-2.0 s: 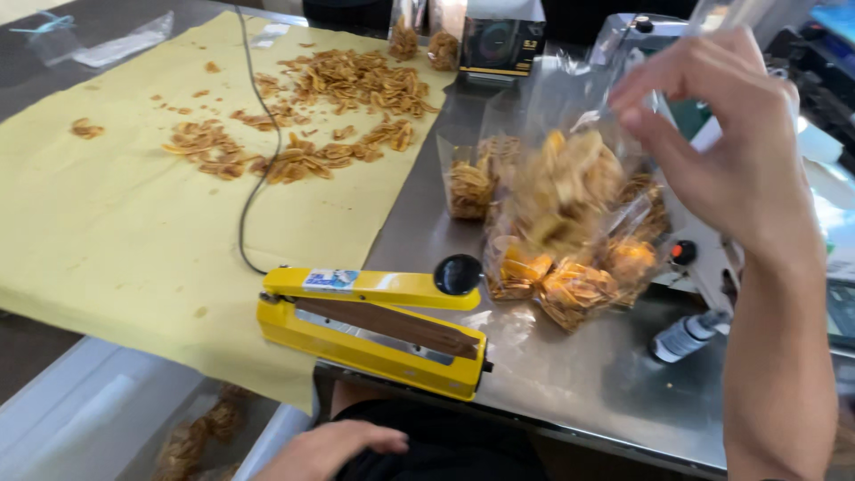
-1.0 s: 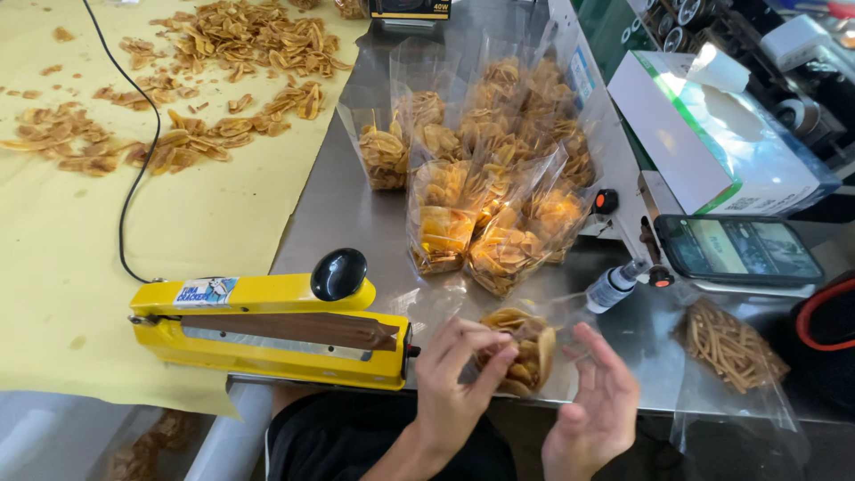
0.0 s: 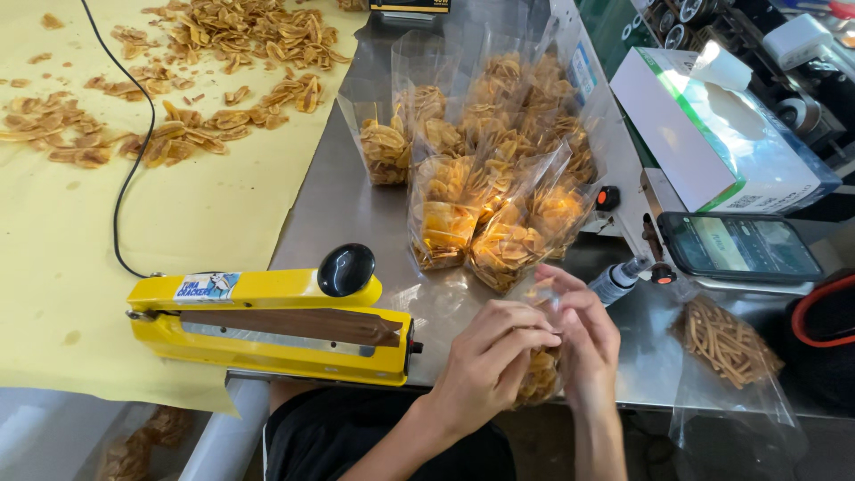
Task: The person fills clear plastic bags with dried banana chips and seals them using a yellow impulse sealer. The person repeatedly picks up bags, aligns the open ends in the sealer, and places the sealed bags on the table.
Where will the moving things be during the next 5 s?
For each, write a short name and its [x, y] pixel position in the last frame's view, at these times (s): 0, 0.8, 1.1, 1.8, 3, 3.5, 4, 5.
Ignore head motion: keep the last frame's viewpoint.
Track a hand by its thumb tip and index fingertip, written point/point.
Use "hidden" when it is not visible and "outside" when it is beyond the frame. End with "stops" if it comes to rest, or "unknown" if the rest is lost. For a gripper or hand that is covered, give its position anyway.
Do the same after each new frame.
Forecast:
clear bag of banana chips: [537, 367] [521, 347] [529, 343] [517, 356] [515, 350] [511, 353] [498, 364] [493, 407]
left hand: [529, 345]/[549, 338] [546, 365]/[527, 350] [536, 353]/[530, 342] [516, 333]/[509, 329] [514, 336]/[510, 333] [506, 339]/[503, 335] [505, 346]/[461, 280] [492, 385]/[439, 291]
right hand: [568, 312]/[558, 309] [559, 327]/[560, 322] [556, 331]/[557, 325] [543, 333]/[530, 324] [539, 330]/[525, 324] [531, 334]/[533, 322] [521, 339]/[529, 296] [488, 382]/[497, 370]

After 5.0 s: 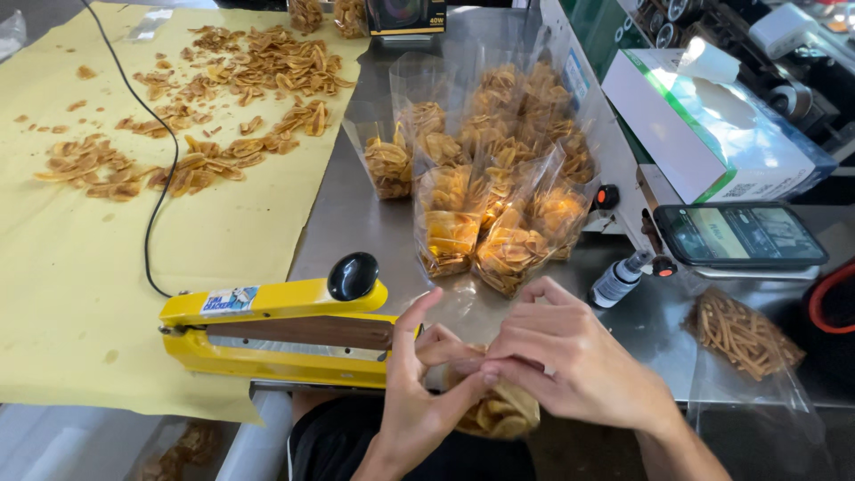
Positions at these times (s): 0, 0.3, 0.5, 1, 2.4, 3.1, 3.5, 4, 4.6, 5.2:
clear bag of banana chips: [494, 401] [422, 429] [375, 416] [321, 393] [321, 400] stops
left hand: [495, 381]/[441, 294] outside/[402, 364] [362, 456]/[367, 383] [296, 377]/[309, 371] [300, 374]/[321, 372] [301, 383]/[316, 364] [302, 384]/[317, 366] [300, 389]/[318, 364] [297, 404]/[310, 371] [297, 405]/[313, 373]
right hand: [487, 375]/[495, 364] [426, 363]/[433, 360] [376, 338]/[381, 332] [343, 310]/[345, 303] [279, 320]/[272, 286] [297, 314]/[292, 275] [300, 320]/[295, 277] [301, 318]/[292, 276] [280, 299]/[271, 270] [302, 312]/[292, 273]

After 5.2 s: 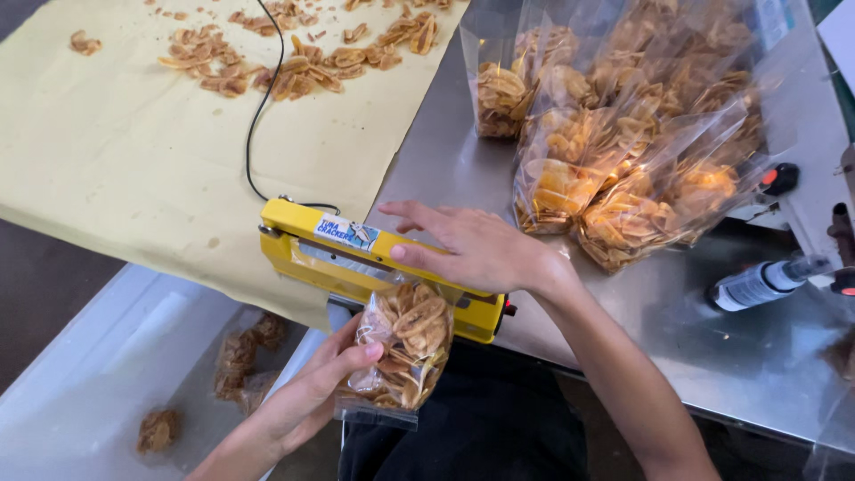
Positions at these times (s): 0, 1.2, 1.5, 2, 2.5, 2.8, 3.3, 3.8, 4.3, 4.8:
clear bag of banana chips: [401, 347] [402, 344] [402, 343] [402, 334] [402, 339] [401, 337] [406, 345] [415, 365] [409, 402] [200, 381]
left hand: [376, 346]/[388, 313] [378, 344]/[393, 310] [376, 343]/[387, 308] [373, 340]/[378, 311] [375, 339]/[382, 306] [373, 343]/[376, 313] [379, 374]/[385, 299] [403, 425]/[388, 306] [402, 453]/[395, 335] [225, 397]/[187, 373]
right hand: [397, 254]/[386, 207] [396, 258]/[387, 215] [396, 223]/[384, 202] [428, 233]/[424, 202] [439, 265]/[436, 236] [452, 270]/[448, 249] [471, 269]/[463, 257] [467, 310]/[468, 303] [437, 379]/[451, 370] [481, 392]/[467, 356]

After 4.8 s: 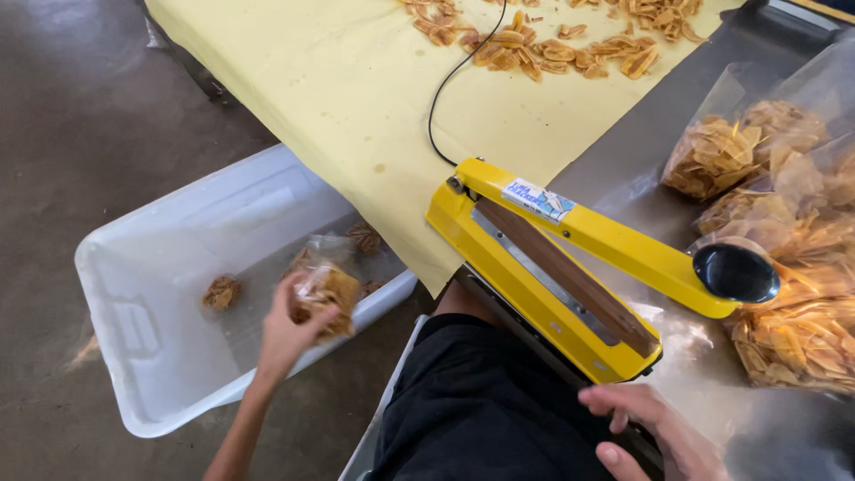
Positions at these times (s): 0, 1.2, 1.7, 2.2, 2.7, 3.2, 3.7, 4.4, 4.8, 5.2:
clear bag of banana chips: [322, 290] [496, 376] [310, 298] hidden hidden hidden hidden hidden hidden hidden
clear bag of banana chips: [799, 337] [799, 337] [799, 337] [799, 337] [781, 437] [796, 472] [774, 462] [765, 447] [757, 432] [767, 434]
left hand: [338, 314]/[312, 277] [483, 389]/[494, 345] [289, 292]/[284, 274] [376, 309]/[372, 286] outside outside outside outside outside outside
right hand: [597, 442]/[600, 400] [525, 407]/[516, 342] [573, 471]/[562, 432] outside outside outside outside outside outside outside

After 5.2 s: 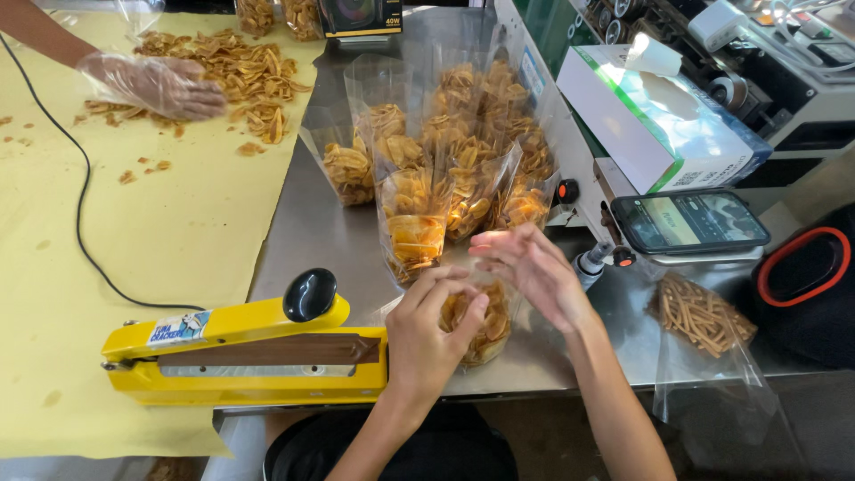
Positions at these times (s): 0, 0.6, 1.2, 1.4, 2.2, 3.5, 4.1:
clear bag of banana chips: [478, 321] [474, 335] [476, 328] [477, 328] [472, 332] [468, 331] [465, 341]
left hand: [482, 299]/[468, 294] [471, 304]/[462, 305] [479, 303]/[476, 296] [478, 303]/[477, 299] [477, 299]/[473, 291] [485, 308]/[466, 295] [473, 299]/[440, 294]
right hand: [528, 252]/[511, 251] [520, 283]/[493, 273] [507, 292]/[508, 289] [510, 292]/[510, 290] [504, 306]/[502, 296] [503, 310]/[499, 311] [488, 315]/[485, 309]

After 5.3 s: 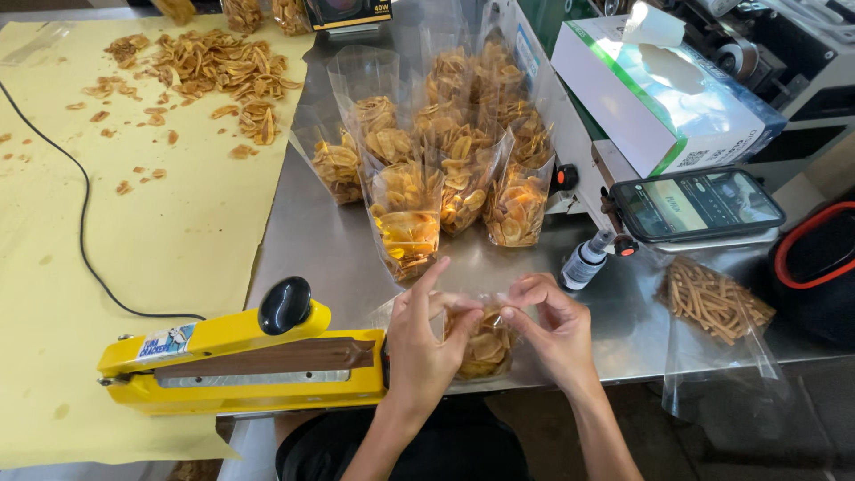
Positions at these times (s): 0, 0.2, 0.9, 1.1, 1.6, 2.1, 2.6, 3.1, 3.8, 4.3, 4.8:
clear bag of banana chips: [480, 341] [481, 341] [478, 338] [481, 342] [482, 339] [483, 344] [483, 338] [493, 347] [479, 367] [325, 462] [277, 424]
left hand: [478, 315]/[445, 262] [480, 313]/[446, 262] [485, 327]/[469, 313] [481, 322]/[474, 311] [472, 310]/[452, 286] [491, 310]/[482, 302] [481, 303]/[479, 297] [490, 315]/[486, 308] [481, 335]/[468, 281] outside/[316, 414] [228, 410]/[279, 405]
right hand: [502, 315]/[509, 308] [502, 315]/[510, 311] [504, 324]/[505, 312] [500, 319]/[502, 311] [503, 316]/[505, 308] [504, 313]/[508, 306] [510, 323]/[513, 312] [524, 325]/[527, 331] [477, 343]/[482, 326] [303, 390]/[310, 381] [284, 334]/[295, 325]

